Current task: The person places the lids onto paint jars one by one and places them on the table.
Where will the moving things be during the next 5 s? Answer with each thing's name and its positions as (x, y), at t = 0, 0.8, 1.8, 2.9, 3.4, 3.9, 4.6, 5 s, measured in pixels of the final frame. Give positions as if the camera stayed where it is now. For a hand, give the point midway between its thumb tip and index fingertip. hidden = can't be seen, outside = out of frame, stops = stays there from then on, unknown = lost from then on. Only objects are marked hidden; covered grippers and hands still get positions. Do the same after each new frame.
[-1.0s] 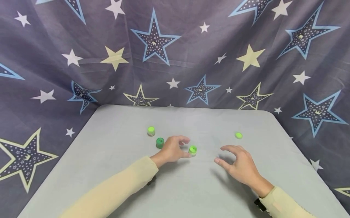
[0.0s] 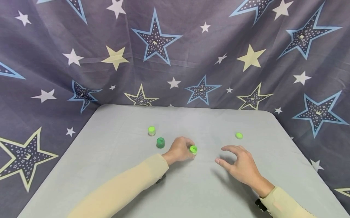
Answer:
lime green paint jar: (193, 150) (193, 149) (191, 152) (186, 155) stops
left hand: (190, 151) (190, 152) (187, 154) (183, 157) stops
right hand: (214, 153) (215, 152) (220, 145) (231, 134) (233, 133) (233, 133) stops

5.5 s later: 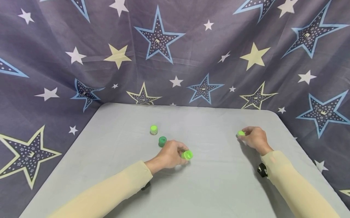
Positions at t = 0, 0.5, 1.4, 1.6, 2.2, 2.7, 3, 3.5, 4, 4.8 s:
lime green jar lid: (241, 133) (239, 133) (230, 139) (227, 140) (218, 146) (209, 151) (206, 154) (201, 157) (197, 159) (196, 160)
left hand: (183, 158) (183, 158) (184, 158) (184, 158) (185, 159) (185, 160) (185, 161) (186, 162) stops
right hand: (235, 133) (233, 133) (224, 139) (221, 141) (212, 147) (204, 153) (200, 156) (195, 158) (192, 161) (191, 162)

